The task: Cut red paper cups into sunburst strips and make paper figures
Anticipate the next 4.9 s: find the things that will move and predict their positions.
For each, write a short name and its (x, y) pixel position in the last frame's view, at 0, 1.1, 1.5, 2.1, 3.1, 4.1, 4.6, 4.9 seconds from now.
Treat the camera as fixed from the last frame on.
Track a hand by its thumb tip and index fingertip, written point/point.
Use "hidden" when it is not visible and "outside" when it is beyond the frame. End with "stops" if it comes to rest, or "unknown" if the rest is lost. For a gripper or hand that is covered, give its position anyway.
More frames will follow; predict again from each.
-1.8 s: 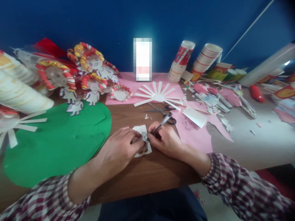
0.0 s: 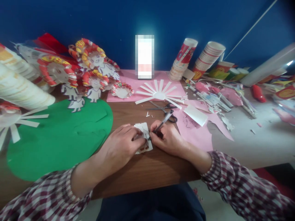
black and clear pen: (161, 124) (161, 124) (161, 124) (163, 122) (178, 119) (165, 121) (178, 122) (172, 133)
right hand: (152, 134)/(152, 134) (152, 133)/(153, 133) (152, 133)/(153, 133) (154, 131)/(155, 131) (161, 127)/(162, 130) (150, 125)/(148, 124) (160, 128)/(159, 130) (157, 139)/(157, 140)

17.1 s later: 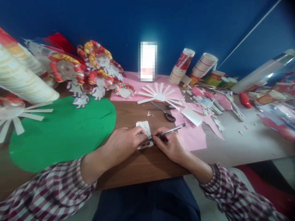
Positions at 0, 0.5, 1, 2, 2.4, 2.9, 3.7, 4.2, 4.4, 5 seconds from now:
black and clear pen: (168, 132) (167, 132) (170, 130) (179, 131) (179, 131) (168, 133) stops
right hand: (155, 137)/(154, 140) (154, 138)/(154, 140) (156, 137)/(155, 140) (162, 134)/(161, 134) (163, 135)/(162, 136) (156, 138)/(156, 139) (155, 138)/(154, 140) stops

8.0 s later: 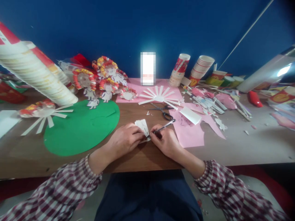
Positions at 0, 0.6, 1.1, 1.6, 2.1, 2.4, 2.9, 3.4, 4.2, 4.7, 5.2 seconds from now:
black and clear pen: (162, 128) (162, 128) (162, 128) (162, 128) (162, 129) (162, 129) (162, 128) (171, 126) (166, 130) (160, 129) (160, 129)
right hand: (151, 133)/(151, 136) (151, 134)/(152, 137) (151, 134)/(152, 137) (151, 134)/(152, 137) (151, 135)/(151, 138) (151, 136)/(151, 138) (151, 136)/(151, 138) (157, 130)/(156, 130) (152, 136)/(152, 135) (148, 134)/(147, 134) (147, 134)/(147, 134)

